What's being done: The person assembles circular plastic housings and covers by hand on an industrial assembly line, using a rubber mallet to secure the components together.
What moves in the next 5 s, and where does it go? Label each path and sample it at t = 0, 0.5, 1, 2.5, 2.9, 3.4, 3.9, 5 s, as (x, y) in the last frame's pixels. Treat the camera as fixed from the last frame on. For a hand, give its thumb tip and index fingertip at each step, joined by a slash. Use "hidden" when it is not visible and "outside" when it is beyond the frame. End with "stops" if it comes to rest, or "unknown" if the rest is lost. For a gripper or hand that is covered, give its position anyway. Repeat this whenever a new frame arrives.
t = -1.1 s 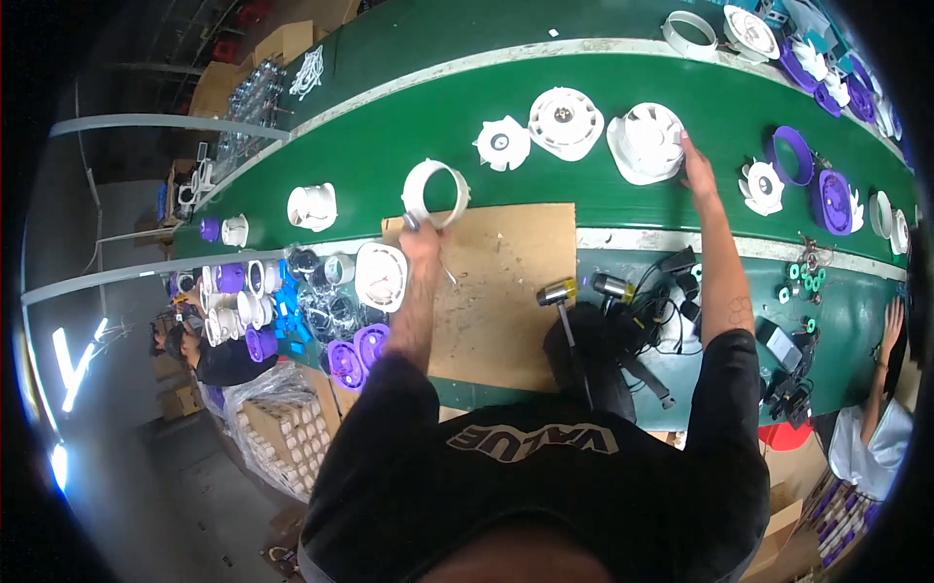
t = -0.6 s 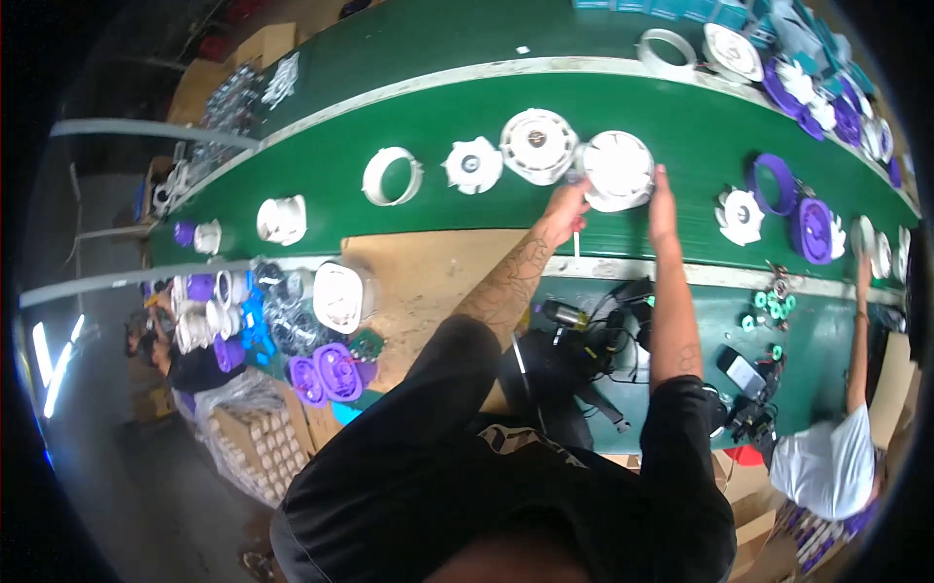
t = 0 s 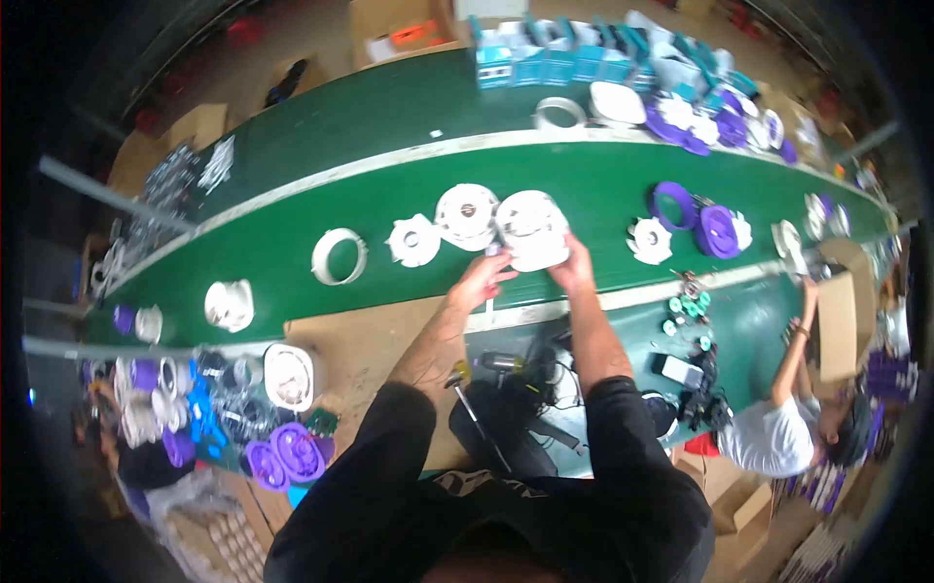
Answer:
white fan housing with purple base and circuit board: (533, 230) (538, 240) (509, 290) (381, 443) stops
yellow and black rubber mallet: (471, 408) (471, 408) (471, 408) (473, 406) (476, 399) (458, 406) (393, 480) (405, 490)
thin metal punch tool: (490, 289) (398, 423) (358, 449) (344, 434) (372, 431) (372, 432) stops
left hand: (507, 252)/(511, 252) (410, 396)/(419, 394) (372, 441)/(379, 439) (358, 437)/(349, 426) (383, 435)/(375, 424) (380, 435)/(376, 425) (387, 441)/(381, 432) (390, 446)/(380, 429)
right hand: (567, 230)/(554, 223) (569, 235)/(551, 228) (533, 290)/(531, 273) (481, 441)/(486, 436) (496, 439)/(505, 431) (463, 422)/(470, 431) (431, 509)/(449, 501) (441, 521)/(453, 515)

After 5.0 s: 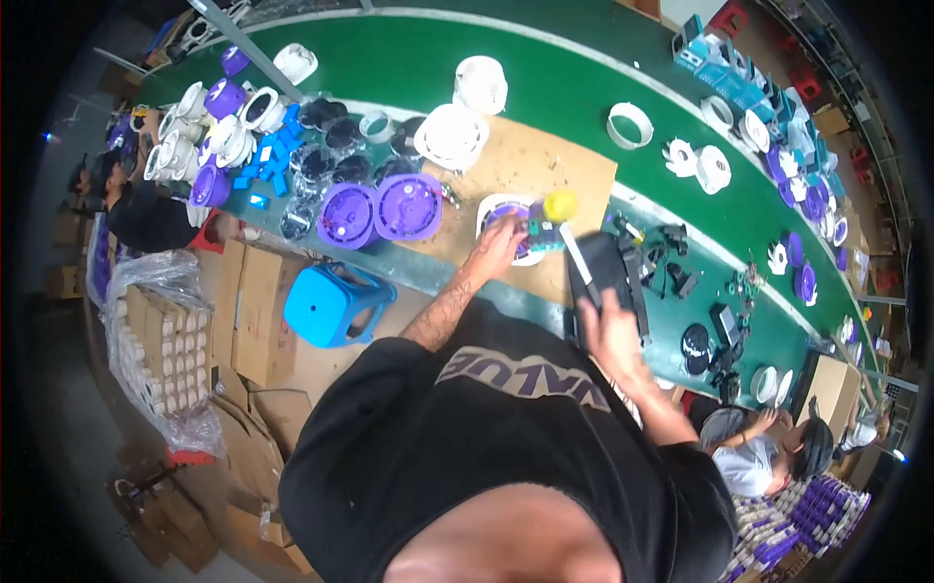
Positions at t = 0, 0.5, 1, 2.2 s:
yellow and black rubber mallet: (575, 251) (599, 257) (546, 259) (595, 260)
thin metal punch tool: (514, 224) (513, 225) hidden (430, 232)
left hand: (522, 237)/(520, 218) (516, 234)/(516, 215) (515, 237)/(514, 215) (444, 238)/(443, 232)
right hand: (581, 304)/(595, 302) (580, 301)/(598, 303) (568, 306)/(584, 305) (514, 262)/(524, 231)

